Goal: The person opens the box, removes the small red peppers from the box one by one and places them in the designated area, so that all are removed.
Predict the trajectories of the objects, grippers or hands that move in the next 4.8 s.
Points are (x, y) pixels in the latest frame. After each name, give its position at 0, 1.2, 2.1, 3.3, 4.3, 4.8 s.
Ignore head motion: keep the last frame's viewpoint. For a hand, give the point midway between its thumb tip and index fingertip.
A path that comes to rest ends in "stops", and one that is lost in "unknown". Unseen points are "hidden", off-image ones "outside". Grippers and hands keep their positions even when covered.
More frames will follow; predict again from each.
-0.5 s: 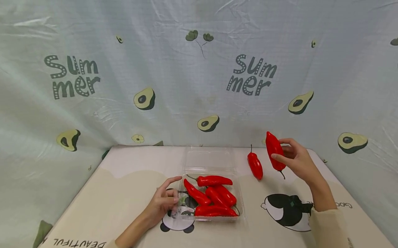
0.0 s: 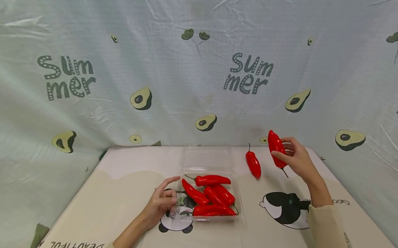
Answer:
small red pepper: (277, 149) (278, 157) (270, 162) (268, 164) stops
right hand: (274, 146) (274, 158) (265, 165) stops

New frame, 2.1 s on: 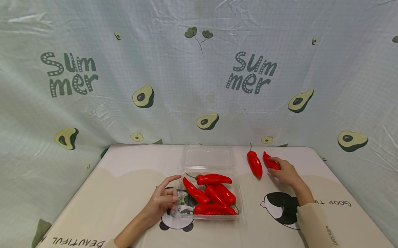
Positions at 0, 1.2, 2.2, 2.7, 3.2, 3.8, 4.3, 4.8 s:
right hand: (267, 165) (267, 166) (267, 167) (269, 165) (271, 163) (271, 159) (264, 153) (254, 153)

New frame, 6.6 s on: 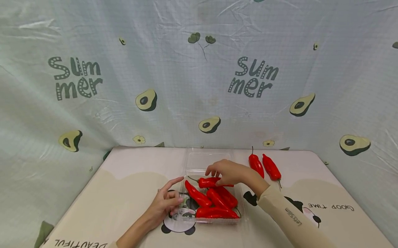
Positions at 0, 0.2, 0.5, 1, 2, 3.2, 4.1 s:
small red pepper: (215, 183) (215, 183) (215, 183) (215, 183) (215, 180) (228, 170) (255, 164)
right hand: (208, 182) (207, 184) (206, 185) (206, 185) (205, 180) (219, 165) (250, 158)

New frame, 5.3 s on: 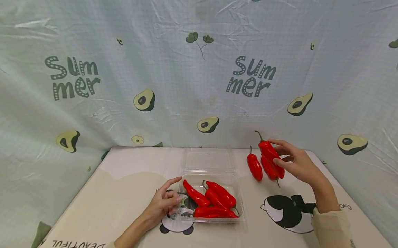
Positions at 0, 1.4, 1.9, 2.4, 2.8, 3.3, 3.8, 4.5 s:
small red pepper: (272, 158) (287, 157) (288, 161) (287, 165) (285, 166) stops
right hand: (267, 151) (284, 148) (285, 152) (285, 158) (283, 161) (285, 162) (285, 163) (283, 165)

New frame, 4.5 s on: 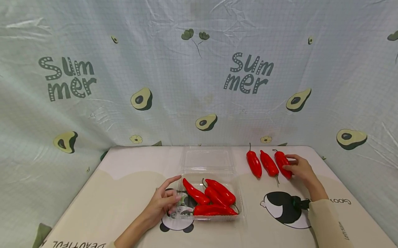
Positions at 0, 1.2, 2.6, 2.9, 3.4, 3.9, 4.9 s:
right hand: (283, 162) (283, 162) (285, 160) (285, 156) (277, 146) (260, 146) (219, 170)

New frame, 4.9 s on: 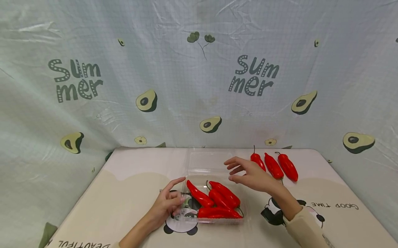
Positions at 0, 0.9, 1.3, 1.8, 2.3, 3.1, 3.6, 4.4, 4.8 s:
small red pepper: (226, 194) (226, 194) (226, 194) (225, 193) (225, 188) (226, 181) (232, 176) (245, 175) (251, 172)
right hand: (224, 172) (215, 193) (217, 196) (217, 196) (216, 194) (218, 184) (223, 177) (237, 174) (244, 171)

